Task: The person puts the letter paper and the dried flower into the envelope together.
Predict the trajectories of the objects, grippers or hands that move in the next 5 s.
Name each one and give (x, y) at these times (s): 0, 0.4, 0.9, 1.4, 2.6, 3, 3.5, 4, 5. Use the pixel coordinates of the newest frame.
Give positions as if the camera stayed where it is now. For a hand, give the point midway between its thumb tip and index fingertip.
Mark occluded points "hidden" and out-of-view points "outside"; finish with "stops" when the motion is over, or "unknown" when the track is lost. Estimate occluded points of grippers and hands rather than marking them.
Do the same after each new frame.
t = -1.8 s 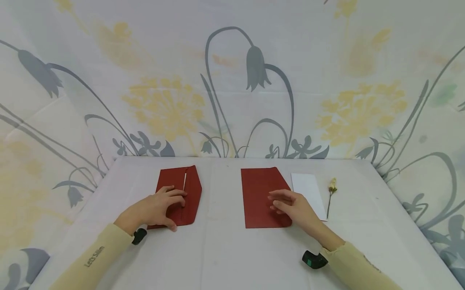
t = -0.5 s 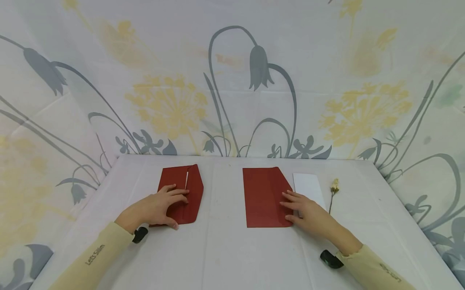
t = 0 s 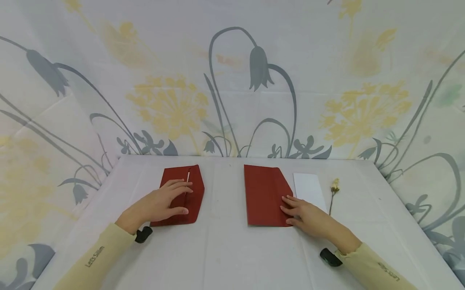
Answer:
left hand: (194, 202) (214, 200) (239, 196) (263, 200) (270, 214) stops

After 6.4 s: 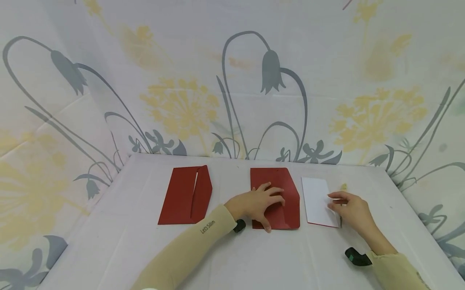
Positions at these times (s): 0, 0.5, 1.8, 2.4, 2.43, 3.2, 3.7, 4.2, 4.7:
white folded letter paper: (319, 201) (319, 201) (319, 201) (322, 200) (323, 200) (325, 195) (322, 190) (313, 191) (305, 196)
right hand: (330, 200) (325, 201) (328, 198) (335, 197) (335, 197) (339, 193) (336, 189) (328, 191) (318, 196)

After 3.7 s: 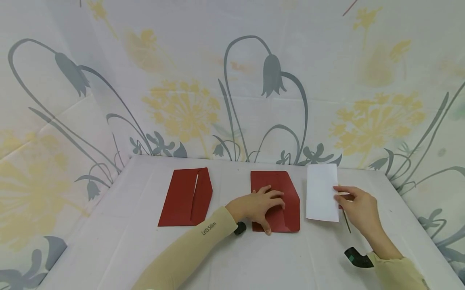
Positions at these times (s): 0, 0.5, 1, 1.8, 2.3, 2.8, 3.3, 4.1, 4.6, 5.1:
white folded letter paper: (322, 193) (313, 194) (305, 198) (299, 204) (294, 205) (292, 204) (289, 204) stops
right hand: (336, 192) (328, 193) (319, 198) (311, 203) (306, 204) (303, 203) (299, 202) (297, 202) (294, 201) (292, 200)

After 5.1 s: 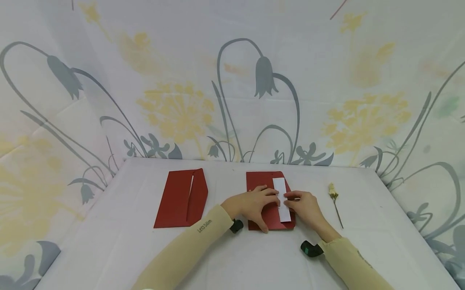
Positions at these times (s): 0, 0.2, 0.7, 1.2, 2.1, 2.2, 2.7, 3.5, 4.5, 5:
white folded letter paper: (281, 201) (281, 201) (279, 198) (280, 200) (278, 198) (277, 197) (274, 185) stops
right hand: (286, 198) (285, 198) (279, 198) (282, 196) (281, 196) (281, 196) (281, 197) (304, 201) (342, 203) (337, 208)

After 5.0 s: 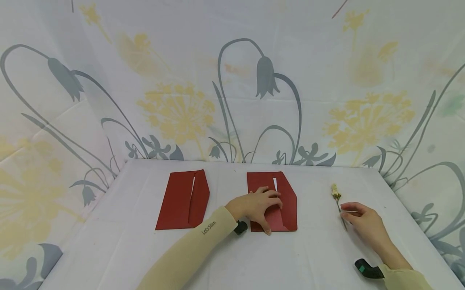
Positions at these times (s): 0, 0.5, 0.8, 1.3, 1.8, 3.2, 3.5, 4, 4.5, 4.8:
dried yellow flower: (338, 203) (338, 203) (333, 203) (332, 203) (330, 205) (320, 197) (314, 196) (301, 193) (290, 192) (286, 194)
right hand: (340, 209) (338, 208) (339, 208) (339, 209) (337, 210) (323, 203) (315, 201) (301, 196) (289, 195) (285, 196)

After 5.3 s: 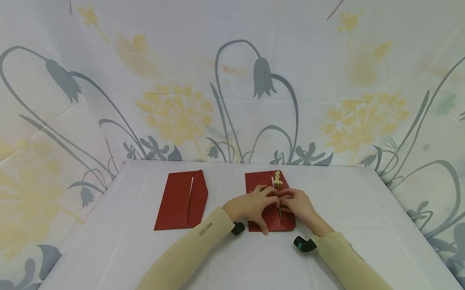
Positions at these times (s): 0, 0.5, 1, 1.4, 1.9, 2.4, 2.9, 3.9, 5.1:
right hand: (280, 195) (278, 194) (280, 196) (280, 196) (278, 200) (284, 189) (280, 185) (281, 190) (284, 205)

